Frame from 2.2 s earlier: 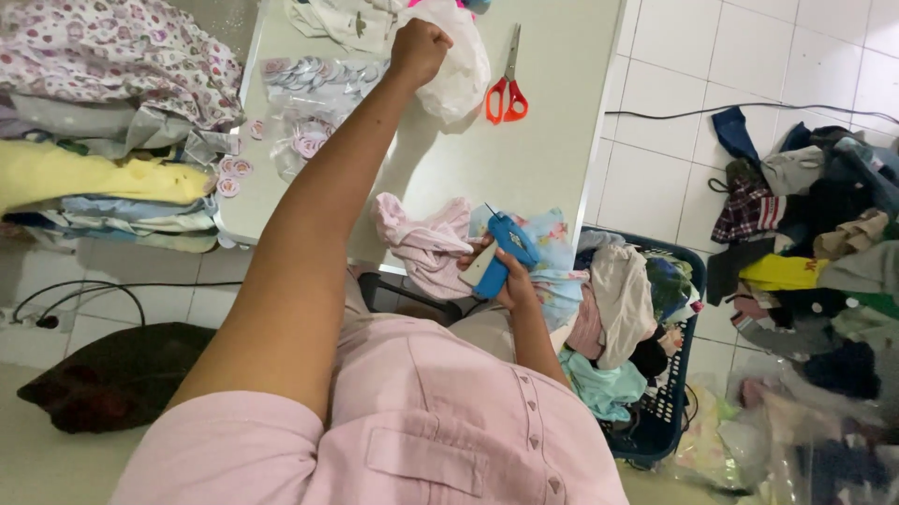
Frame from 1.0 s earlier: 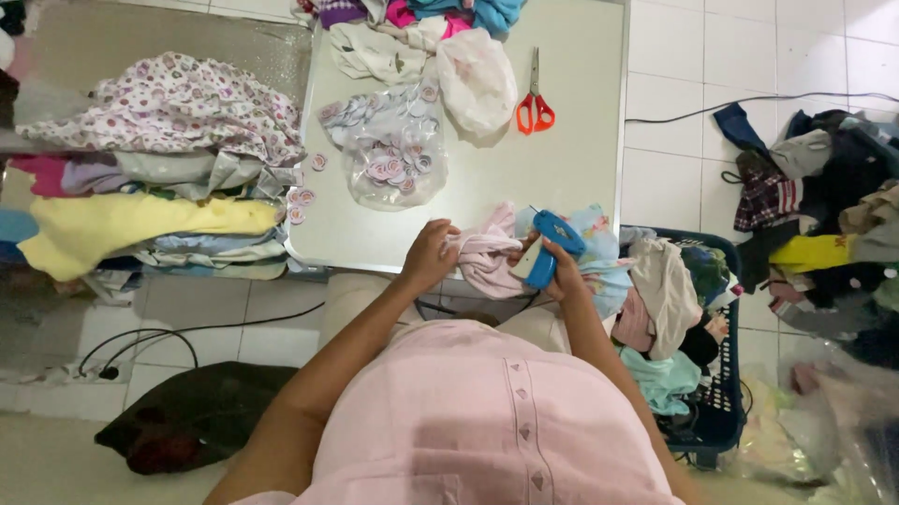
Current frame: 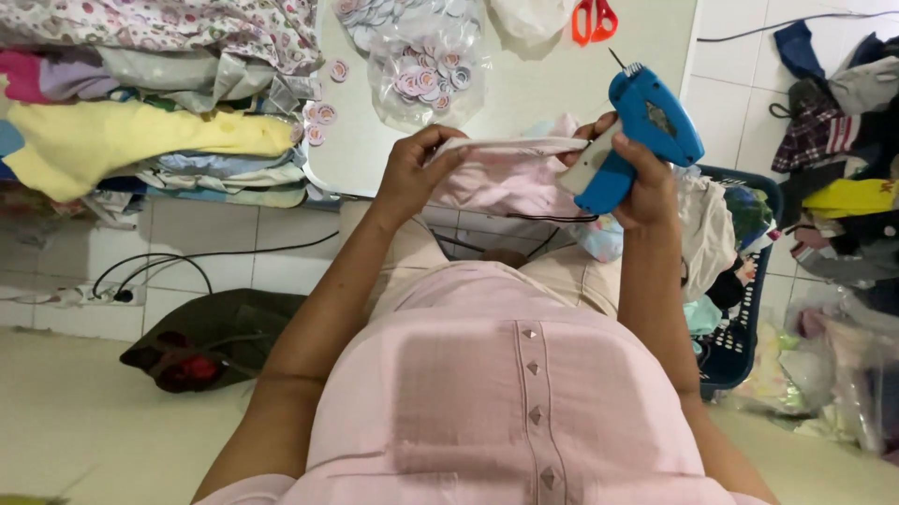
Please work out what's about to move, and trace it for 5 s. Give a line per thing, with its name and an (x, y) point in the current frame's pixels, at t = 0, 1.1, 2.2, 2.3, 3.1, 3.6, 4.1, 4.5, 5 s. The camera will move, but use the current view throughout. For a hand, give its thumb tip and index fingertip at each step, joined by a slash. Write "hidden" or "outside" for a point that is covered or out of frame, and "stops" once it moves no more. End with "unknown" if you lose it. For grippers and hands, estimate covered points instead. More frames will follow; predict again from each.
blue tagging gun: (643, 133) (649, 169) (636, 165) (619, 163) (603, 143) (562, 158) (593, 169) (613, 195) (619, 171)
pale pink garment: (511, 174) (525, 182) (515, 174) (510, 175) (516, 178) (510, 176) (508, 206) (525, 198) (522, 196)
left hand: (466, 155)/(467, 145) (489, 161)/(485, 159) (469, 184)/(448, 173) (471, 184)/(447, 175) (481, 160)/(474, 160) (495, 172)/(478, 173) (531, 194)/(527, 186) (522, 179)/(522, 173) (475, 197)/(461, 190)
right hand: (617, 135)/(597, 127) (625, 167)/(613, 161) (624, 161)/(609, 157) (606, 163)/(592, 159) (558, 158)/(566, 144) (522, 184)/(514, 148) (519, 191)/(529, 159) (581, 221)/(574, 201) (573, 194)/(582, 176)

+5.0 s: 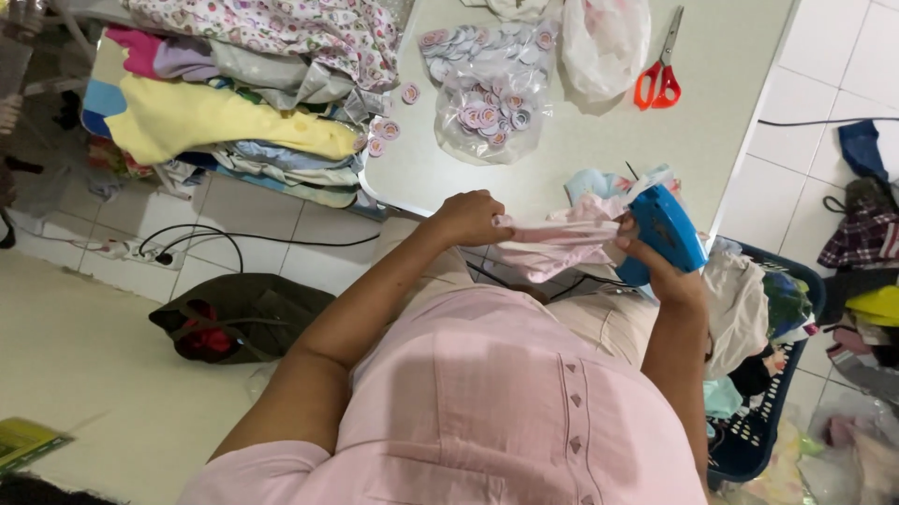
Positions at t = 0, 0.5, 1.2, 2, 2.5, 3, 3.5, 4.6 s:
blue tagging gun: (662, 233) (639, 225) (701, 221) (644, 234) (659, 232) (679, 245) (758, 316) (674, 309)
pale pink garment: (559, 238) (576, 175) (578, 196) (548, 207) (555, 203) (568, 210) (637, 225) (566, 212)
left hand: (515, 231)/(502, 221) (542, 174)/(561, 162) (540, 186)/(543, 181) (541, 227)/(537, 225) (538, 183)/(541, 193) (551, 211)/(555, 216) (633, 191)/(628, 199) (482, 146)/(489, 139)
right hand: (611, 246)/(623, 231) (585, 230)/(601, 213) (658, 216)/(665, 208) (596, 238)/(609, 228) (605, 237)/(617, 227) (632, 242)/(639, 238) (724, 305)/(728, 298) (649, 308)/(647, 301)

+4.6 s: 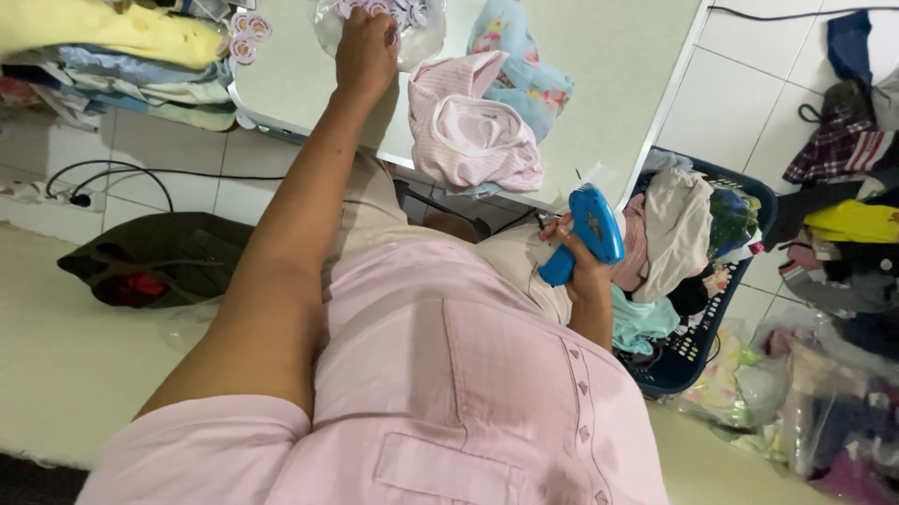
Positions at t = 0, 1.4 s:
blue tagging gun: (589, 229) (490, 210)
left hand: (387, 44)/(393, 34) (447, 133)/(455, 123)
right hand: (561, 229)/(562, 221) (463, 222)/(451, 203)

